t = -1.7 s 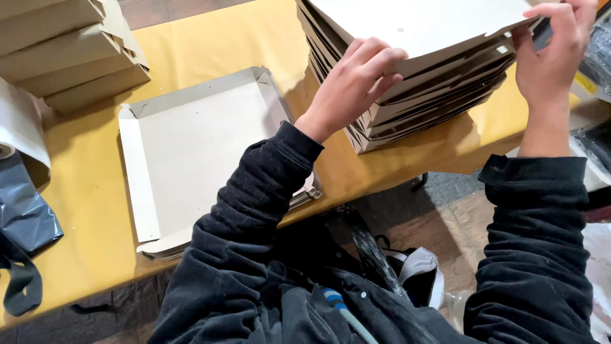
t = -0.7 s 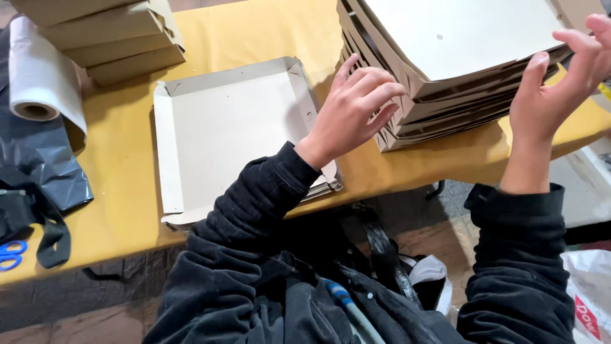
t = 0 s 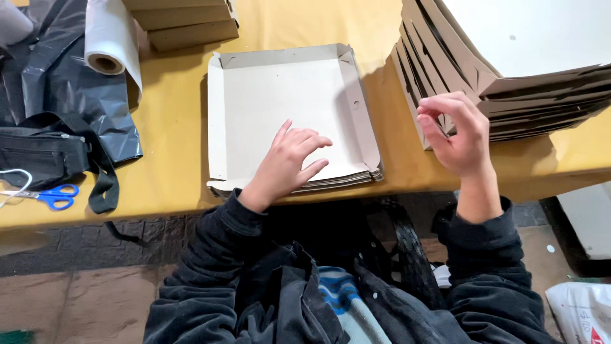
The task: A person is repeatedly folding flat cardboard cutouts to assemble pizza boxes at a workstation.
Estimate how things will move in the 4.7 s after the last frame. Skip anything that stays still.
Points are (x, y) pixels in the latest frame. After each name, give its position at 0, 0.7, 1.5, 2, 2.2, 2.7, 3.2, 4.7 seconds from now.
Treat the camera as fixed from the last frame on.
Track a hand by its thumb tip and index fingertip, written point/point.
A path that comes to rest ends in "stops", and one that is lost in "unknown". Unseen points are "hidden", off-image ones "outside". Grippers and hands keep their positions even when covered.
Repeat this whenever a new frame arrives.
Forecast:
left hand: (327, 161)/(329, 144) (279, 186)/(279, 176) (280, 185)/(279, 172) (276, 166)/(271, 167) (276, 166)/(270, 166) (278, 167)/(272, 168) (281, 169)/(274, 171) (287, 208)/(288, 207)
right hand: (418, 114)/(418, 103) (373, 157)/(368, 146) (385, 159)/(379, 151) (378, 164)/(375, 155) (382, 154)/(379, 148) (368, 153)/(369, 137) (360, 156)/(361, 150) (370, 144)/(373, 127)

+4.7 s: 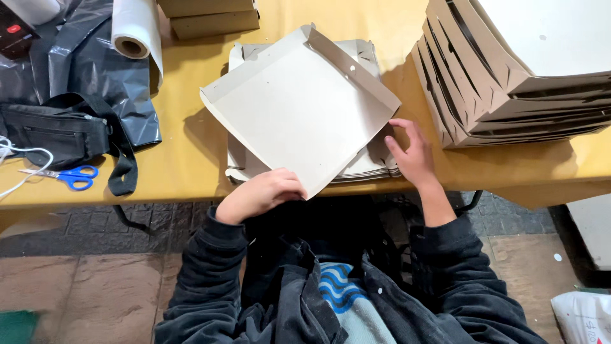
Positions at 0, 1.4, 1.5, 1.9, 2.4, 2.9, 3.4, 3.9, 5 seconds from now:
cardboard box blank folded into a tray: (301, 110) (305, 102) (305, 102) (307, 101) (306, 102) (308, 107) (317, 109) stops
left hand: (303, 199)/(302, 199) (316, 181)/(315, 179) (315, 181)/(314, 179) (313, 186)/(317, 179) (310, 180)/(309, 175) (260, 163)/(260, 161) (274, 184)/(276, 182) (313, 200)/(314, 201) (313, 196)/(306, 187)
right hand: (387, 140)/(391, 123) (324, 196)/(321, 192) (324, 196)/(322, 192) (319, 185)/(316, 180) (316, 190)/(318, 176) (351, 183)/(352, 179) (399, 155)/(400, 148) (356, 172)/(347, 165) (315, 198)/(314, 186)

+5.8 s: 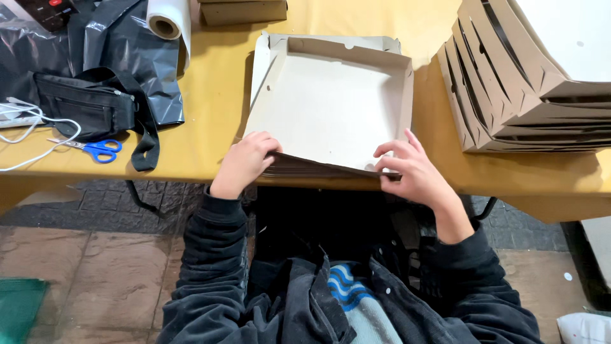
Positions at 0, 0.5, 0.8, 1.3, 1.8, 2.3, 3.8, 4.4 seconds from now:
cardboard box blank folded into a tray: (336, 107) (337, 109) (343, 109) (347, 104) (349, 103) (347, 105) (345, 89) (479, 44)
left hand: (274, 160)/(276, 156) (299, 192)/(299, 182) (317, 195)/(325, 194) (330, 190)/(326, 184) (326, 192)/(327, 186) (312, 176)/(312, 168) (281, 163)/(269, 150) (369, 143)/(365, 126)
right hand: (381, 179)/(380, 171) (409, 155)/(410, 146) (390, 163)/(386, 144) (338, 196)/(334, 188) (331, 192)/(330, 186) (327, 202)/(329, 181) (418, 147)/(423, 143) (592, 112)/outside

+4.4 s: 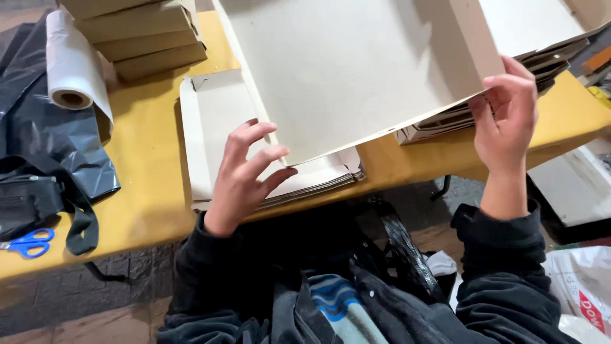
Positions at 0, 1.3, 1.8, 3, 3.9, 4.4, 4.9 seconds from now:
cardboard box blank folded into a tray: (358, 62) (495, 6) (495, 6) hidden hidden hidden hidden
stack of folded cardboard trays: (530, 67) (530, 67) (457, 68) (501, 50) (506, 54) stops
left hand: (295, 169)/(285, 154) (392, 48)/(371, 26) (355, 56)/(352, 58) (436, 43)/(425, 43) (437, 69)/(427, 56) (334, 127)/(329, 109) (242, 170)/(226, 149)
right hand: (477, 93)/(488, 86) (568, 58)/(572, 52) (376, 109)/(372, 97) (433, 75)/(448, 57) (425, 76)/(439, 56) (357, 122)/(359, 100) (362, 121)/(365, 102)

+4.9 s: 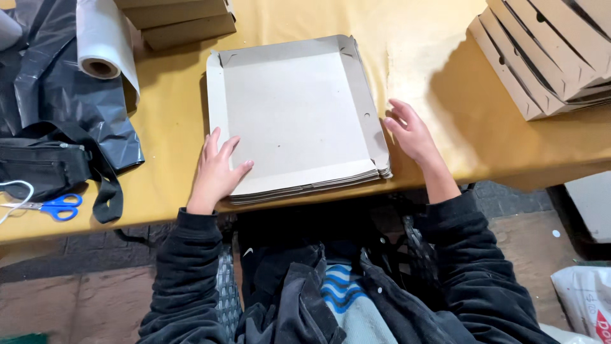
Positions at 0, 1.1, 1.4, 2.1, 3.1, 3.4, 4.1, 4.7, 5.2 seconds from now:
cardboard box blank folded into a tray: (291, 117) (291, 117) (291, 117) (291, 117) (279, 114) (279, 111) (280, 115) (282, 117) (283, 123)
stack of folded cardboard trays: (552, 53) (590, 41) (588, 42) (517, 55) stops
left hand: (253, 163)/(238, 139) (249, 167)/(240, 147) (250, 166)/(244, 145) (252, 167)/(248, 156) (240, 170)/(256, 161) (234, 170)/(253, 159) (246, 173)/(260, 166) (233, 189)/(234, 189) (298, 211)/(304, 212)
right hand: (385, 121)/(391, 100) (494, 52)/(510, 42) (486, 58)/(501, 47) (363, 115)/(357, 101) (388, 142)/(378, 131) (380, 151)/(378, 141) (356, 158)/(354, 149) (371, 144)/(369, 138) (371, 141)/(374, 121)

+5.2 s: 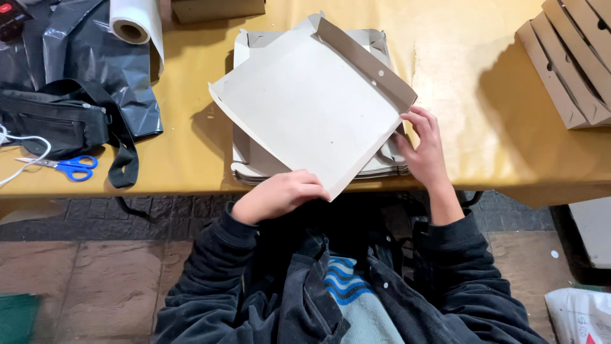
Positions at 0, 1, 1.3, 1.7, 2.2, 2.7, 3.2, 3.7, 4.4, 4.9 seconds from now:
cardboard box blank folded into a tray: (315, 105) (317, 96) (318, 93) (319, 92) (324, 97) (336, 100) (318, 111) (309, 100) (308, 103) (311, 106)
left hand: (319, 197)/(325, 199) (329, 172)/(319, 170) (331, 170)/(315, 170) (326, 169)/(320, 169) (310, 159)/(304, 158) (276, 164)/(268, 161) (289, 206)/(304, 200) (318, 184)/(316, 180) (305, 182)/(303, 172) (311, 178)/(306, 174)
right hand: (398, 136)/(405, 115) (334, 192)/(331, 187) (333, 190)/(333, 186) (328, 179)/(326, 174) (330, 185)/(333, 166) (390, 172)/(389, 166) (394, 145)/(399, 123) (334, 190)/(328, 186) (334, 193)/(327, 188) (325, 198)/(323, 179)

